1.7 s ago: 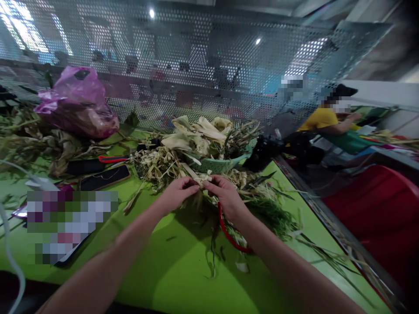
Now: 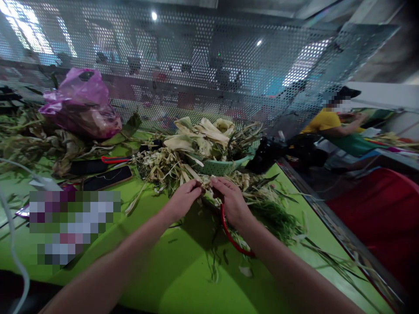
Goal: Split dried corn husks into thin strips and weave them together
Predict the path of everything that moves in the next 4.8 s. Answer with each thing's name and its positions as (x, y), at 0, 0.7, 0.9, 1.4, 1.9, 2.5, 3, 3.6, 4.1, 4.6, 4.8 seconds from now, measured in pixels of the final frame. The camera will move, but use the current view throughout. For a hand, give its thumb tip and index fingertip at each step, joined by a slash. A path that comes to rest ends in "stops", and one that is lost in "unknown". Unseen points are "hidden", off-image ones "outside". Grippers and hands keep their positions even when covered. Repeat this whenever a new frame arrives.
woven corn husk braid: (206, 184) (206, 183) (205, 183) (204, 180) (202, 180) (200, 180) (200, 180) (182, 166) (153, 143) hidden hidden
left hand: (203, 188)/(205, 191) (208, 189)/(208, 190) (205, 190)/(204, 192) (204, 184)/(204, 186) (202, 184)/(201, 184) (201, 181)/(200, 182) (198, 179)/(198, 182) (182, 165)/(181, 167) (154, 140)/(153, 143) (169, 174)/(162, 151) (164, 172)/(161, 150)
right hand: (212, 180)/(211, 188) (211, 180)/(210, 185) (209, 182)/(208, 186) (211, 181)/(208, 183) (207, 184)/(207, 188) (200, 190)/(203, 192) (199, 193)/(202, 194) (192, 209)/(194, 210) (193, 214)/(191, 213) stops

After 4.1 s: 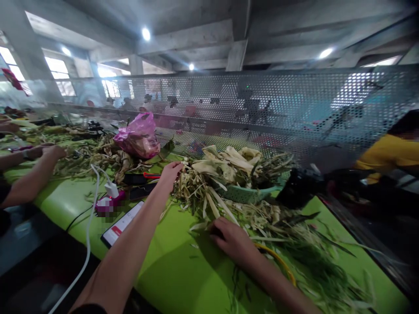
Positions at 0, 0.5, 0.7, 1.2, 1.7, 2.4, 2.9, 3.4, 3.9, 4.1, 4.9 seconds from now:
wide pale corn husk: (224, 208) (224, 208) (224, 208) (224, 208) (224, 208) (224, 208) (224, 208) (226, 197) (224, 202) stops
left hand: (186, 164)/(185, 166) (194, 194)/(190, 173) (190, 191)/(190, 172) (197, 186)/(199, 172) (203, 190)/(205, 179) (203, 191)/(205, 181) (191, 191)/(197, 182) (198, 186)/(201, 179) (226, 210)/(227, 210) stops
right hand: (215, 236)/(212, 234) (215, 237)/(213, 234) (214, 236)/(212, 234) (200, 227)/(199, 226) (123, 239)/(124, 241) (179, 201)/(177, 200) (231, 205)/(231, 205) (236, 209)/(235, 210) (230, 212)/(231, 213) stops

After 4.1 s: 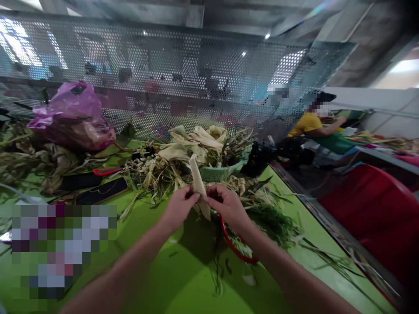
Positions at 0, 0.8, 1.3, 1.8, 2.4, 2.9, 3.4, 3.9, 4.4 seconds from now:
wide pale corn husk: (200, 188) (199, 188) (199, 189) (198, 190) (197, 190) (197, 188) (215, 185) (200, 187) (203, 192)
bunch of thin corn husk strips: hidden hidden hidden hidden hidden hidden hidden (191, 183) (189, 198)
left hand: (200, 194)/(199, 196) (200, 197)/(201, 195) (199, 199)/(200, 197) (196, 200)/(197, 201) (195, 199)/(195, 200) (196, 196)/(197, 197) (181, 182)/(179, 186) (199, 192)/(197, 196) (189, 184)/(190, 189)
right hand: (205, 197)/(206, 196) (204, 198)/(205, 199) (204, 201)/(205, 202) (204, 202)/(205, 204) (203, 199)/(203, 198) (202, 199)/(203, 200) (234, 197)/(234, 196) (205, 199)/(207, 197) (205, 201)/(206, 191)

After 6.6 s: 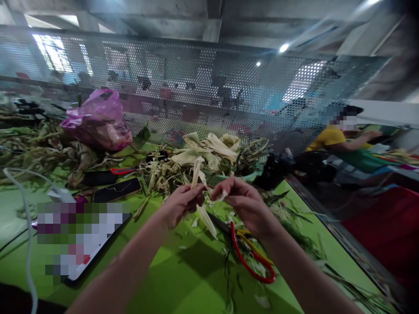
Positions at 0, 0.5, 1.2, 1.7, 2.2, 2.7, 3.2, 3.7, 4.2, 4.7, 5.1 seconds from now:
wide pale corn husk: (206, 219) (206, 219) (206, 219) (204, 197) (208, 184) stops
bunch of thin corn husk strips: (195, 180) (187, 175) (177, 179) (181, 185) (192, 185) (190, 184) (190, 183) (190, 183) (192, 185) (194, 188) (195, 190)
left hand: (203, 186)/(208, 190) (199, 182)/(203, 186) (182, 179)/(181, 187) (193, 184)/(192, 191) (208, 197)/(209, 192) (209, 197)/(202, 196) (207, 195)/(200, 195) (207, 195)/(203, 194) (209, 197)/(206, 196) stops
right hand: (227, 200)/(227, 195) (211, 195)/(215, 191) (206, 207)/(207, 207) (208, 202)/(212, 203) (210, 200)/(214, 198) (210, 201)/(212, 194) (210, 198)/(212, 197) (210, 198)/(216, 195) (210, 198)/(206, 190) (208, 197)/(204, 191) (207, 198)/(203, 192)

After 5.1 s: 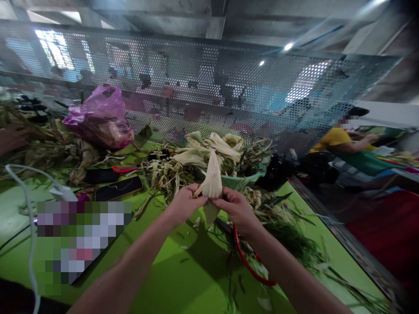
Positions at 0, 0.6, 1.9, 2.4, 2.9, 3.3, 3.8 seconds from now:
wide pale corn husk: (212, 187) (212, 185) (239, 184) (319, 165) (216, 183) stops
bunch of thin corn husk strips: (198, 190) (200, 193) (175, 178) (179, 177) (195, 182) (194, 185) (198, 186)
left hand: (210, 199)/(211, 197) (208, 198)/(207, 197) (187, 179)/(183, 181) (187, 175)/(189, 177) (208, 189)/(208, 190) (211, 198)/(211, 194) (210, 196)/(213, 195)
right hand: (211, 199)/(206, 192) (210, 199)/(208, 194) (234, 193)/(229, 184) (296, 178)/(289, 171) (211, 195)/(205, 185) stops

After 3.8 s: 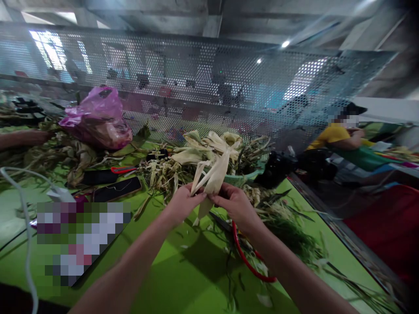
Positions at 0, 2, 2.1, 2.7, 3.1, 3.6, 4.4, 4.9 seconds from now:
wide pale corn husk: (214, 185) (289, 163) (232, 182) (215, 226) (215, 226) hidden hidden hidden
bunch of thin corn husk strips: (196, 185) (175, 173) (175, 172) (180, 177) (184, 177) (186, 180) (216, 197) (212, 195)
left hand: (209, 195)/(211, 193) (184, 173)/(186, 171) (184, 171)/(187, 171) (190, 175)/(194, 172) (200, 185)/(197, 178) (198, 180)/(203, 182) (228, 205)/(223, 210) (215, 192)/(216, 207)
right hand: (209, 196)/(205, 187) (274, 196)/(267, 180) (233, 205)/(224, 196) (200, 204)/(197, 204) (200, 200)/(196, 210) (190, 218)/(195, 230) (228, 180)/(227, 185) (232, 188)/(224, 184)

